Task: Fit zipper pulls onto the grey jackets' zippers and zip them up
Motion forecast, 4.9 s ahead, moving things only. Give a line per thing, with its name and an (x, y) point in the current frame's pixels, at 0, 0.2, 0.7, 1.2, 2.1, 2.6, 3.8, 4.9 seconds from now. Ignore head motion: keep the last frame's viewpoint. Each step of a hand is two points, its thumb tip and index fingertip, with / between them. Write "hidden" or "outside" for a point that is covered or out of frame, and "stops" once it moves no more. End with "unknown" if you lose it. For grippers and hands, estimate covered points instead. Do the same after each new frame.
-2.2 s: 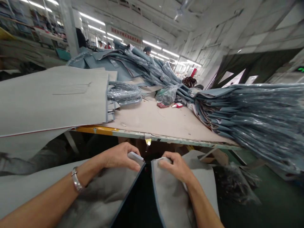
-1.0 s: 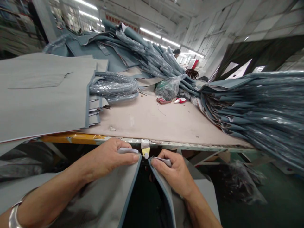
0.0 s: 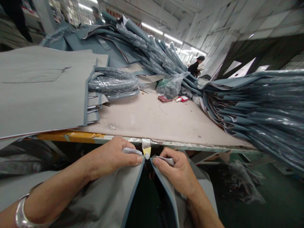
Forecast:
grey and blue zippered jacket: (126, 196) (126, 196) (127, 195) (129, 191) (131, 193) (131, 191) (133, 188) (134, 186)
left hand: (144, 159)/(130, 164) (144, 160)/(131, 165) (144, 158)/(134, 163) (146, 157)/(135, 163) (149, 160)/(139, 163) (147, 159)/(140, 163) (147, 161)/(140, 161) (148, 158)/(142, 159)
right hand: (154, 159)/(162, 168) (155, 160)/(162, 169) (152, 157)/(159, 166) (152, 156)/(157, 165) (153, 154)/(155, 166) stops

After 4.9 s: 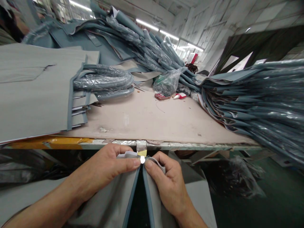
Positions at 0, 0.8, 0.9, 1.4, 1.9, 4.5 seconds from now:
left hand: (142, 165)/(137, 165) (143, 162)/(139, 164) (143, 161)/(138, 165) (143, 147)/(137, 156) (153, 108)/(147, 108) unknown
right hand: (147, 160)/(151, 173) (147, 157)/(149, 169) (147, 157)/(149, 169) (149, 148)/(149, 158) (158, 109)/(159, 115) unknown

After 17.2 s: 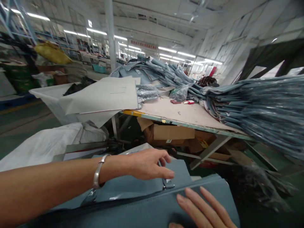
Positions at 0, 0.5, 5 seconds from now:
grey and blue zippered jacket: (147, 203) (122, 217) hidden
left hand: (173, 176)/(169, 166) (103, 182)/(100, 178) unknown

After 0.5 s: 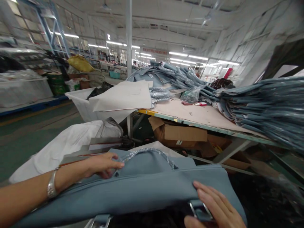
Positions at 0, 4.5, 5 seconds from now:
right hand: (196, 214)/(190, 199) (209, 103)/(209, 103) (189, 108)/(190, 110)

